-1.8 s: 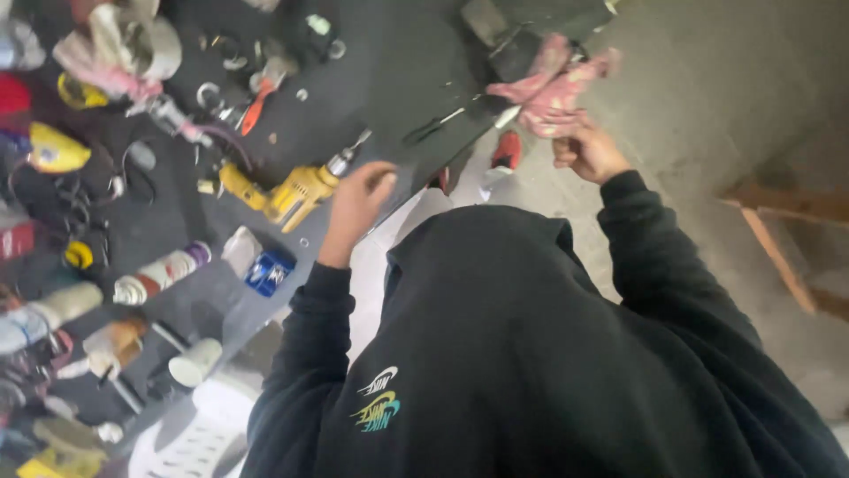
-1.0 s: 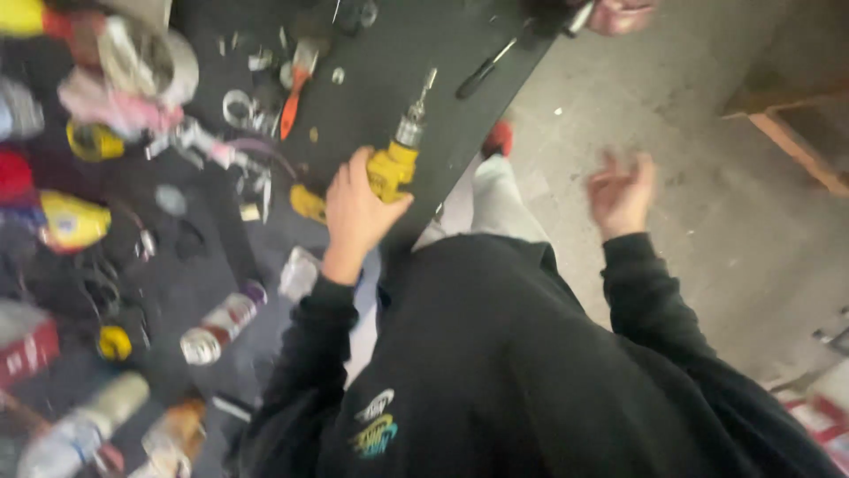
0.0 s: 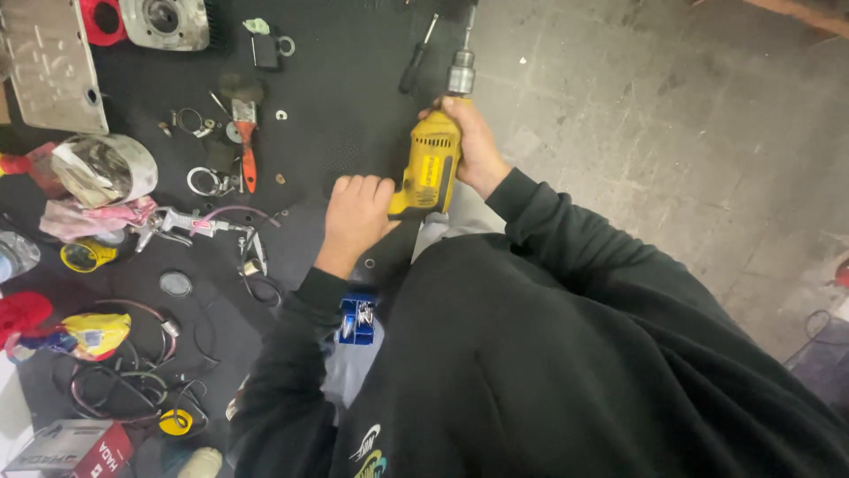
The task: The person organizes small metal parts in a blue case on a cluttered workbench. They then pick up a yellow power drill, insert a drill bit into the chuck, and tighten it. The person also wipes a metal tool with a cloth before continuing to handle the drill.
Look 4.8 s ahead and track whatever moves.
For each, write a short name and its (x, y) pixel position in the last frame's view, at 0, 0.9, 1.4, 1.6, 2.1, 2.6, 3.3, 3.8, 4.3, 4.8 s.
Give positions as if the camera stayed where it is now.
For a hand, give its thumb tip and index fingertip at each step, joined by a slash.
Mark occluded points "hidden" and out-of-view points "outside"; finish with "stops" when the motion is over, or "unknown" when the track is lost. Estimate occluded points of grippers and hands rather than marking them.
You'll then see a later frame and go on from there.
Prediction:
yellow power drill: (430, 165) (425, 135) (427, 134) (426, 134) (428, 135) (427, 134) stops
left hand: (400, 222)/(391, 189) (386, 194)/(377, 163) (388, 191)/(379, 161) stops
right hand: (450, 101)/(438, 103) (452, 68)/(440, 75) (454, 65)/(440, 71) (453, 66)/(440, 72) (455, 65)/(444, 74) (455, 64)/(441, 72) stops

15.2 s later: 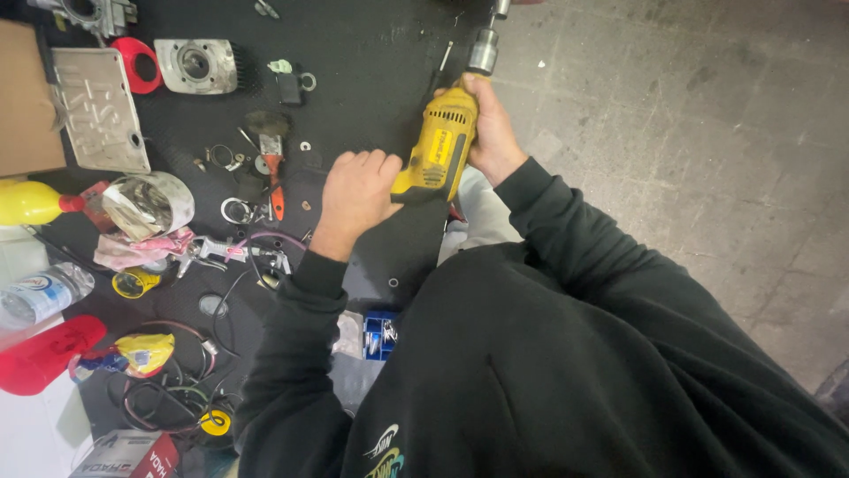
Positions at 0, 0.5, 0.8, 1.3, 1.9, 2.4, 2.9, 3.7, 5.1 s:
yellow power drill: (440, 146) (439, 152) (428, 185) (393, 212) (384, 205) (384, 202) (390, 196) stops
metal tube: (501, 8) (501, 8) (501, 8) (501, 8) (501, 8) (501, 8) outside outside outside
pink patterned cloth: hidden hidden hidden (546, 0) (546, 0) (546, 0) outside outside outside
left hand: (401, 204)/(392, 173) (400, 210)/(393, 177) (395, 241)/(396, 190) (382, 267)/(372, 224) (387, 269)/(363, 222) (410, 223)/(379, 192) outside outside/(492, 10) outside
right hand: (469, 79)/(457, 82) (468, 85)/(457, 88) (451, 121)/(437, 125) (392, 168)/(397, 166) (378, 167)/(397, 148) (528, 81)/(510, 94) outside outside outside

